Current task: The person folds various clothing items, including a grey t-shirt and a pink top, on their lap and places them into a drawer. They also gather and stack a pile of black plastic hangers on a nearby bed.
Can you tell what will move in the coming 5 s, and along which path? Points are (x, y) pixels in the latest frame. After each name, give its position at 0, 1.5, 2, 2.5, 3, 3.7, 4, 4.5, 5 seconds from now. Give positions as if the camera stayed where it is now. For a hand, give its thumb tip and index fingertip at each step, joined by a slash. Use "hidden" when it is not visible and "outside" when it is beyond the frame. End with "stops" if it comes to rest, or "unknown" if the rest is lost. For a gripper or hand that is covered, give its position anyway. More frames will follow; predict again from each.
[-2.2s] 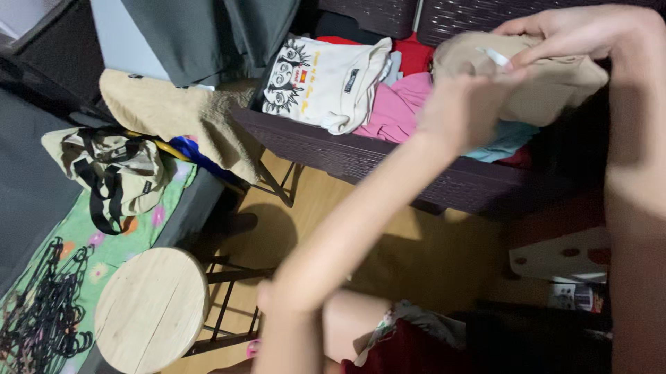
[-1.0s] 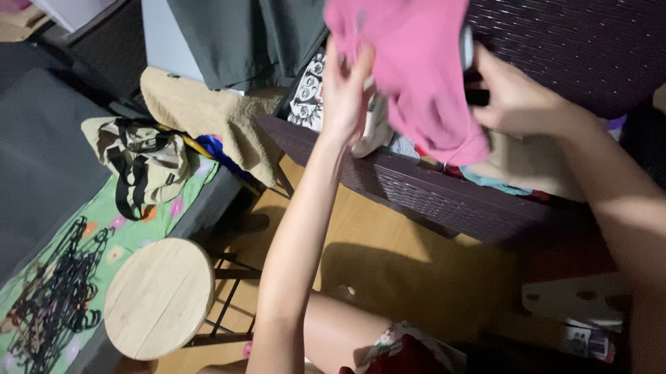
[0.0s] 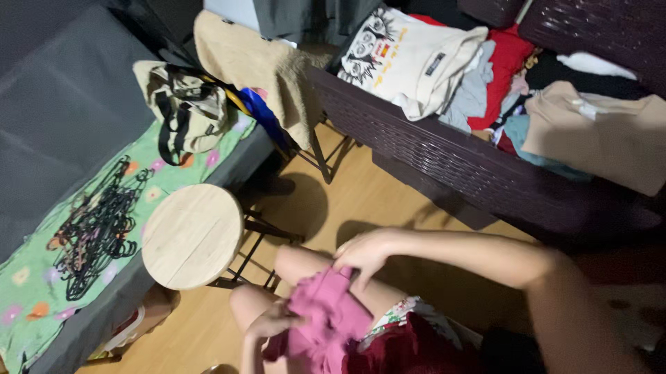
pink top: (325, 320) (315, 340) stops
grey t-shirt: (470, 91) (559, 27) outside outside (317, 107) (160, 285) (158, 282) (270, 307) (322, 278)
white printed t-shirt: (411, 62) (442, 26) (428, 34) (428, 34) hidden hidden hidden hidden hidden
left hand: (310, 309)/(297, 289) (428, 58)/(416, 31) (500, 89)/(493, 59) (514, 97)/(513, 66) (249, 199)/(246, 187) (116, 253)/(140, 240) (39, 309)/(36, 300) outside (268, 297)/(280, 292)
right hand: (359, 289)/(334, 269) outside/(629, 13) (620, 14)/(640, 21) outside (336, 64)/(340, 41) (209, 259)/(193, 237) (266, 195)/(246, 194) (374, 219)/(350, 227) (335, 223)/(336, 228)

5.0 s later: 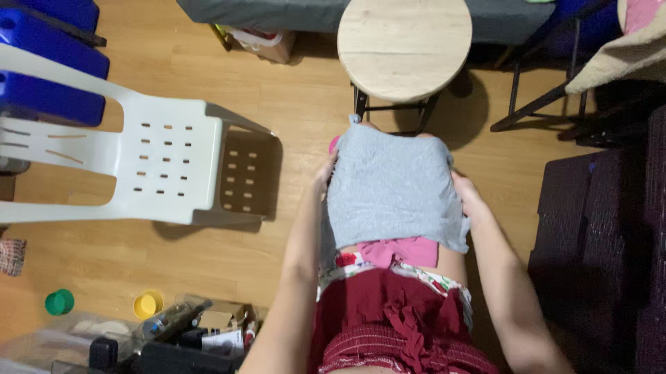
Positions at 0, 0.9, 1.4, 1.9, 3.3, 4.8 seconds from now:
grey t-shirt: (393, 189) (422, 79) (394, 171) (397, 170) (408, 175) (409, 159)
left hand: (340, 153)/(347, 159) (251, 82)/(240, 50) (304, 199)/(306, 191) (349, 106)/(344, 104) (302, 149)/(292, 138) (314, 152)/(335, 138)
right hand: (449, 168)/(440, 171) (598, 94)/(598, 88) (484, 198)/(485, 194) (448, 156)/(448, 142) (528, 150)/(524, 157) (512, 143)/(535, 128)

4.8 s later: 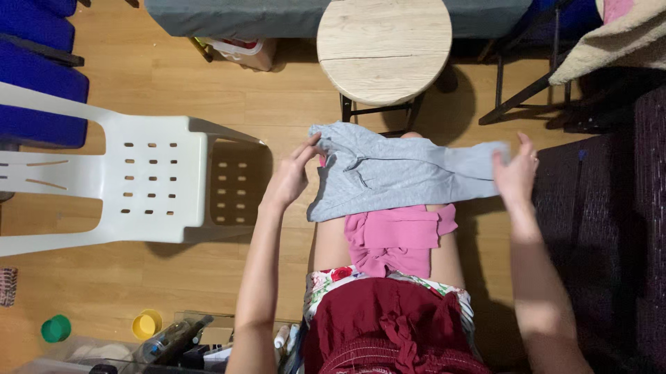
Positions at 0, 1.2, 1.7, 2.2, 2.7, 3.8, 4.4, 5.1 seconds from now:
grey t-shirt: (395, 171) (373, 172) (367, 178) (375, 186) (375, 182) (367, 82) (380, 186) (385, 190)
left hand: (299, 168)/(320, 153) (326, 155)/(326, 145) (319, 137)/(322, 137) (333, 175)/(331, 173) (301, 139)/(303, 144) (188, 35)/(191, 24) (257, 240)/(260, 237) (312, 121)/(317, 130)
right hand: (496, 150)/(518, 135) (373, 151)/(365, 151) (379, 152)/(372, 145) (372, 183)/(368, 172) (433, 148)/(423, 147) (575, 50)/(563, 62) (486, 208)/(485, 211) (470, 178)/(459, 179)

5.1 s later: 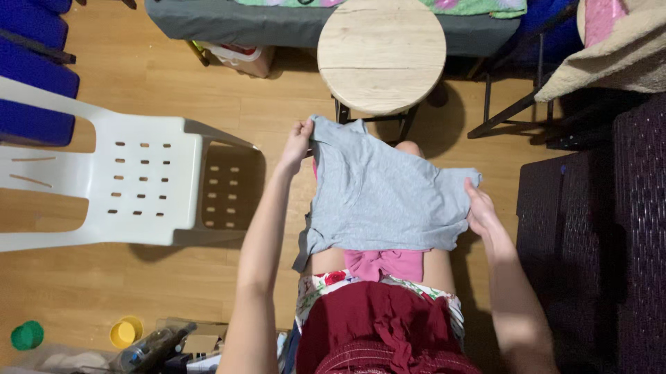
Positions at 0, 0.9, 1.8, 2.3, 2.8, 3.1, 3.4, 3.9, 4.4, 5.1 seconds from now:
grey t-shirt: (383, 192) (399, 98) (378, 175) (384, 175) (377, 187) (396, 186) (421, 173) (367, 170) (367, 166) (346, 167)
left hand: (312, 121)/(317, 131) (244, 86)/(256, 89) (303, 157)/(300, 147) (319, 132)/(319, 125) (300, 181)/(298, 169) (313, 160)/(313, 163) (313, 144)/(307, 138) (323, 148)/(340, 141) (331, 157)/(321, 145) (331, 147)/(351, 147)
right hand: (467, 182)/(457, 184) (549, 86)/(545, 90) (447, 163)/(446, 154) (457, 157)/(456, 145) (455, 178)/(447, 181) (481, 166)/(495, 166) (527, 144)/(542, 150) (387, 156)/(396, 138) (398, 154)/(408, 146) (365, 154)/(358, 150)

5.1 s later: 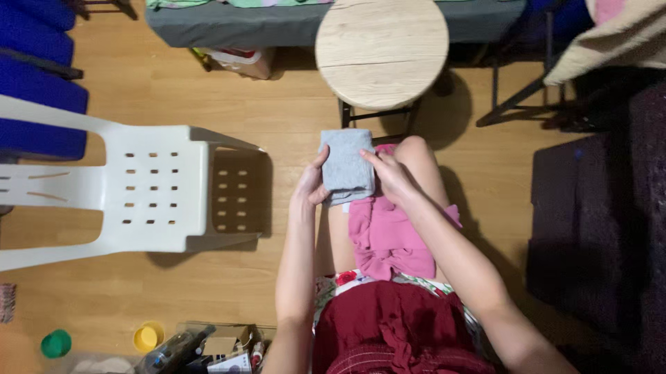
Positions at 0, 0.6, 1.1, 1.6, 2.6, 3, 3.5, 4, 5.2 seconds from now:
pink top: (393, 239) (393, 239) (393, 239) (393, 239) (399, 226) (408, 226) (387, 190) (413, 118) (400, 186)
grey t-shirt: (347, 164) (519, 166) outside outside hidden hidden hidden hidden hidden
left hand: (330, 145)/(351, 144) (515, 130)/(503, 119) outside/(662, 241) outside (435, 181)/(430, 171) (381, 230)/(379, 197) (341, 167)/(345, 166) (325, 107)/(330, 101) (272, 192)/(264, 182)
right hand: (365, 151)/(359, 147) (519, 165)/(504, 151) outside outside (493, 201)/(502, 184) (470, 204)/(468, 189) (432, 192)/(430, 171) (624, 64)/(616, 56) (523, 196)/(534, 197)

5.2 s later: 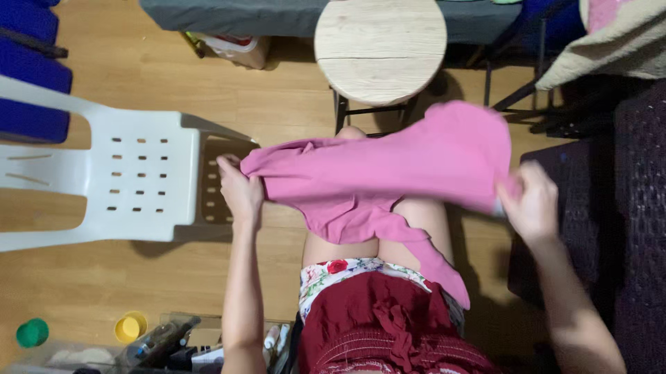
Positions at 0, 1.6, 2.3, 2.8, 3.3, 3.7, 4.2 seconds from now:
pink top: (380, 177) (404, 52) (390, 181) (381, 182) (384, 180) (375, 182) (375, 178)
left hand: (251, 177)/(243, 165) outside/(204, 4) (282, 202)/(282, 206) (306, 193)/(304, 196) (311, 208)/(304, 211) (314, 212)/(321, 198) (313, 211)/(320, 195)
right hand: (494, 185)/(504, 186) outside/(605, 8) (492, 206)/(502, 192) (319, 173)/(322, 169) (301, 190)/(302, 191) (363, 172)/(362, 156) (365, 141)/(354, 130)

